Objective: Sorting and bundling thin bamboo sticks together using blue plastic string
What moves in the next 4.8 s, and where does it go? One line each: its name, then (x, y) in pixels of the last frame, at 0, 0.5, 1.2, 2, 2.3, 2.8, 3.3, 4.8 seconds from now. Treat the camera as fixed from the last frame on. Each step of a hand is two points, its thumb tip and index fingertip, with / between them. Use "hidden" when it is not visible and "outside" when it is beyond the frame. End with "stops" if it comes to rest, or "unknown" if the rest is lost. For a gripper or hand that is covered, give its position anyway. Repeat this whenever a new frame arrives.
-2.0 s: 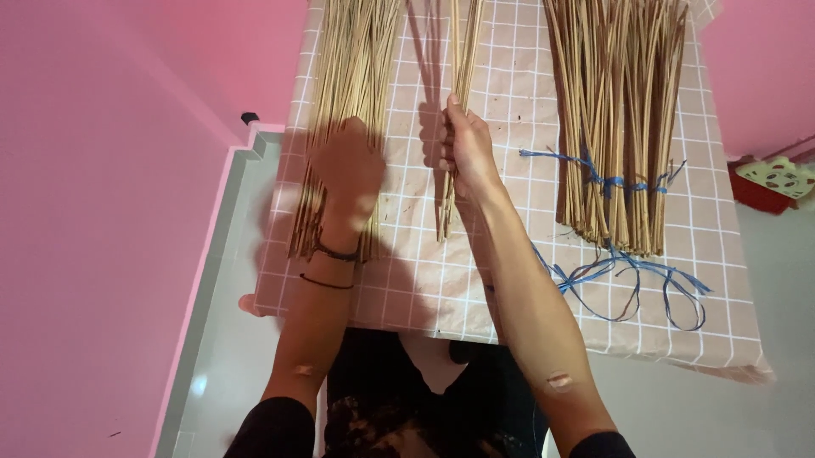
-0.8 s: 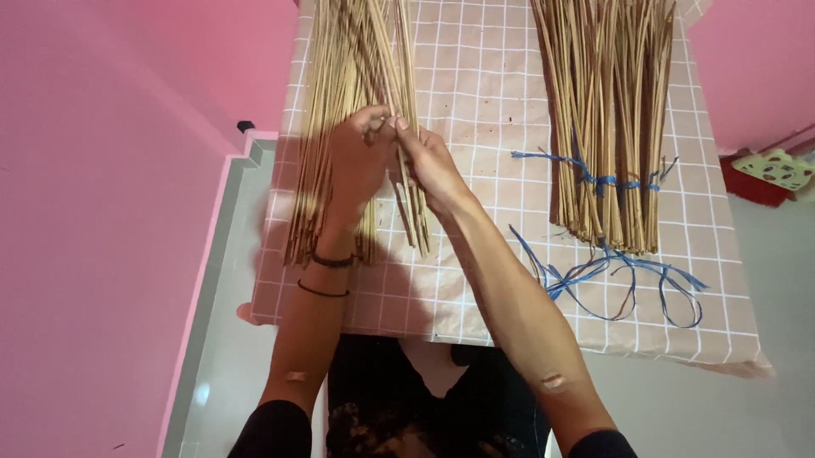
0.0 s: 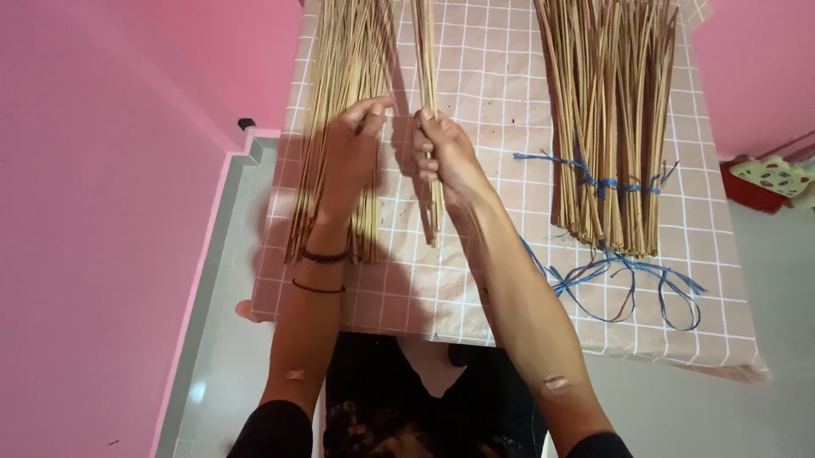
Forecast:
small untied bunch of bamboo sticks: (429, 108) (446, 108) (436, 112) (454, 110) (452, 112) (448, 111) (428, 111) (448, 109)
left hand: (379, 106)/(391, 101) (362, 153)/(355, 172) (377, 143)/(377, 159) (398, 130)/(387, 142) (371, 150)/(364, 158) (366, 149)/(364, 161) (412, 141)/(411, 159) (387, 156)/(379, 180)
right hand: (428, 107)/(425, 125) (442, 97)/(445, 134) (437, 102)/(436, 139) (450, 97)/(443, 126) (445, 100)/(446, 125) (438, 103)/(436, 130) (410, 114)/(416, 140) (440, 96)/(444, 129)

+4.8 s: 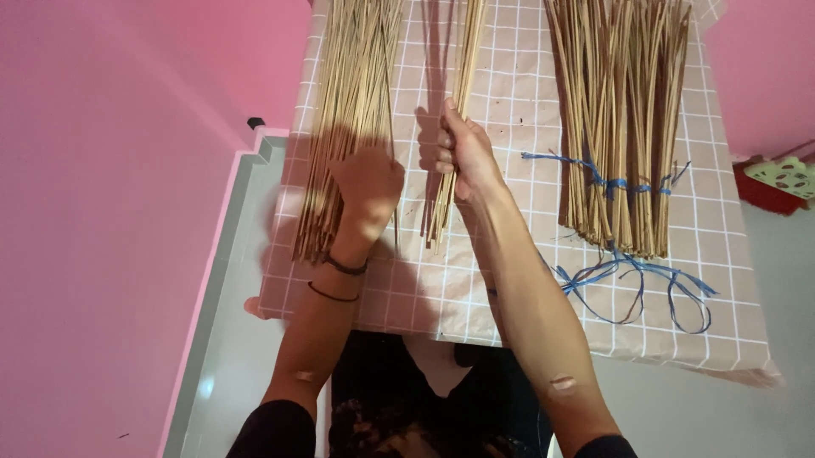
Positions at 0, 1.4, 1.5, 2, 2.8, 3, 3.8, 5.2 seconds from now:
small untied bunch of bamboo sticks: (458, 108) (455, 111) (455, 111) (458, 111) (453, 113) (447, 115) (463, 111) (436, 114)
left hand: (396, 155)/(388, 178) (404, 127)/(404, 152) (412, 131)/(418, 153) (377, 167)/(371, 176) (389, 147)/(389, 155) (405, 134)/(409, 145) (386, 151)/(379, 149) (415, 146)/(414, 164)
right hand: (450, 95)/(453, 128) (446, 104)/(449, 124) (446, 101)/(448, 124) (452, 97)/(451, 121) (447, 106)/(437, 122) (437, 106)/(427, 129) (458, 101)/(443, 122) (421, 112)/(417, 139)

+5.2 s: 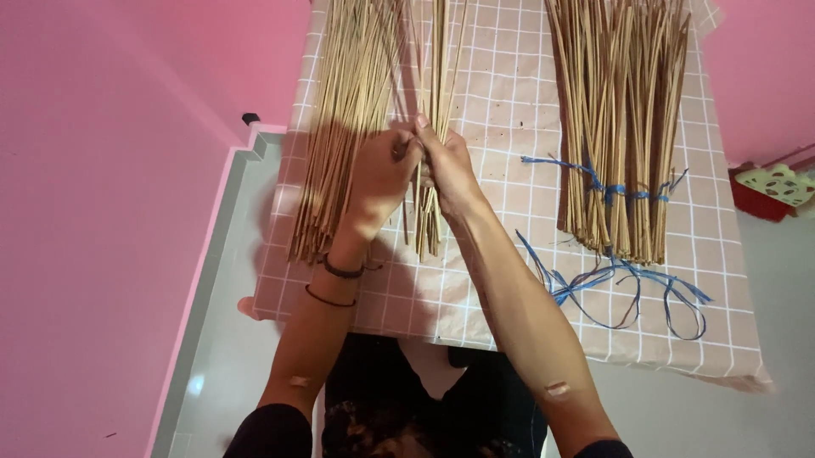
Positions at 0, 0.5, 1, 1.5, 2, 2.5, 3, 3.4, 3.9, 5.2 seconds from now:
small untied bunch of bamboo sticks: (437, 114) (455, 111) (448, 115) (448, 116) (454, 115) (457, 117) (453, 118) (454, 118) (460, 118) (443, 117)
left hand: (416, 146)/(414, 165) (378, 152)/(372, 157) (366, 161)/(364, 175) (400, 146)/(399, 158) (430, 140)/(429, 147) (373, 157)/(368, 162) (375, 152)/(365, 163) (401, 143)/(404, 155) (433, 146)/(427, 151) (427, 128)/(433, 136)
right hand: (422, 112)/(417, 139) (449, 107)/(445, 127) (439, 106)/(443, 138) (439, 107)/(437, 140) (447, 106)/(440, 130) (448, 104)/(443, 126) (438, 107)/(444, 131) (440, 108)/(439, 133) (451, 106)/(444, 130) (433, 107)/(428, 134)

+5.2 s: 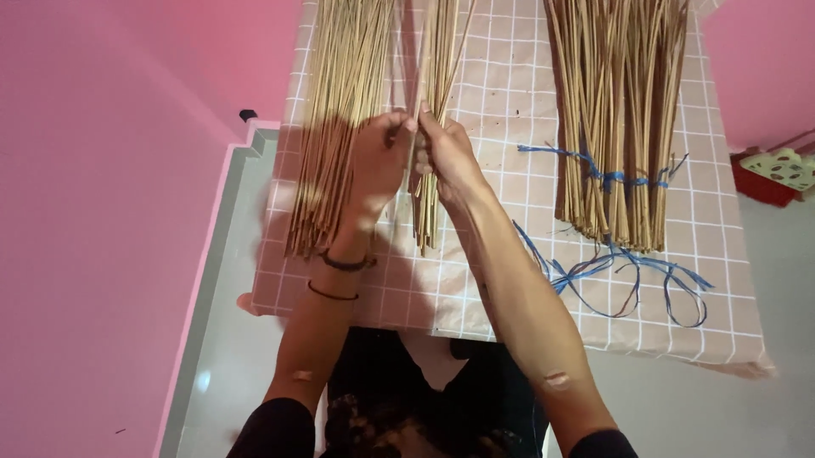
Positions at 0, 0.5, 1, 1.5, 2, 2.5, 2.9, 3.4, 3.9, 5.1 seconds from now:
small untied bunch of bamboo sticks: (434, 111) (435, 110) (447, 106) (447, 108) (447, 109) (444, 111) (443, 113) (461, 89) (475, 70) (453, 77)
left hand: (418, 122)/(424, 130) (430, 127)/(418, 117) (401, 138)/(416, 112) (365, 160)/(370, 170) (370, 158)/(362, 178) (426, 148)/(424, 168) (423, 140)/(421, 156) (431, 132)/(427, 102) (505, 78)/(500, 82) (483, 12)/(487, 48)
right hand: (424, 101)/(420, 128) (422, 99)/(419, 124) (439, 101)/(432, 119) (440, 97)/(441, 124) (438, 99)/(441, 126) (426, 100)/(427, 123) (415, 100)/(423, 124) (446, 81)/(441, 113) (437, 127)/(449, 133) (424, 139)/(433, 169)

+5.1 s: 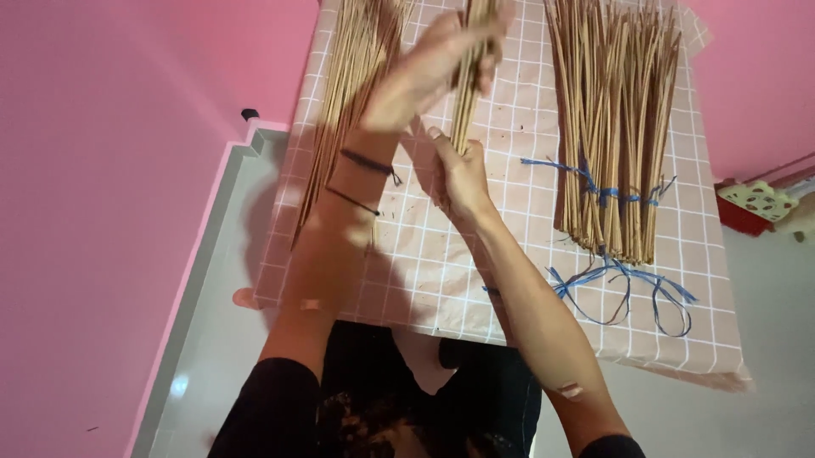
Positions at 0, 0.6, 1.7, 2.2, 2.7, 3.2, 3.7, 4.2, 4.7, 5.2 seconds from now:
small untied bunch of bamboo sticks: (467, 76) (472, 100) (459, 97) (456, 99) (449, 99) (435, 101) (441, 102) (456, 105) stops
left hand: (501, 16)/(501, 52) (420, 73)/(412, 75) (374, 132)/(367, 146) (362, 129)/(360, 144) (403, 123)/(403, 131) (420, 104)/(423, 109) (426, 85)/(434, 93) (407, 95)/(395, 89) (378, 133)/(361, 139) (376, 137)/(371, 145)
right hand: (434, 135)/(441, 165) (460, 112)/(461, 155) (445, 119)/(443, 151) (438, 121)/(440, 152) (432, 120)/(428, 151) (412, 142)/(416, 162) (415, 138)/(416, 161) (431, 131)/(441, 164) stops

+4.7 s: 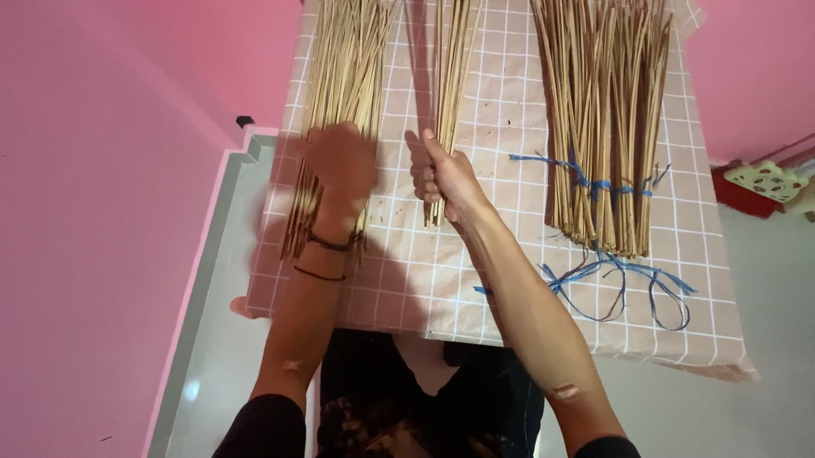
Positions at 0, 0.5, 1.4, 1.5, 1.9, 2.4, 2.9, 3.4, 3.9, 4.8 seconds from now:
small untied bunch of bamboo sticks: (447, 108) (443, 104) (443, 101) (444, 103) (440, 105) (435, 89) (440, 86) (451, 72) (480, 65) (459, 95)
left hand: (369, 137)/(352, 144) (366, 142)/(362, 149) (427, 102)/(437, 112) (432, 80)/(452, 102) (456, 89)/(454, 111) (448, 71)/(456, 81) (461, 64)/(460, 80) outside/(477, 24) (513, 75)/(478, 110) (477, 127)/(482, 151)
right hand: (425, 128)/(435, 164) (422, 129)/(436, 166) (417, 135)/(424, 169) (412, 138)/(423, 169) (414, 159)/(421, 167) (431, 143)/(440, 158) (430, 151)/(433, 164) (427, 147)/(418, 157) (421, 159)/(433, 169) (427, 151)/(434, 147)

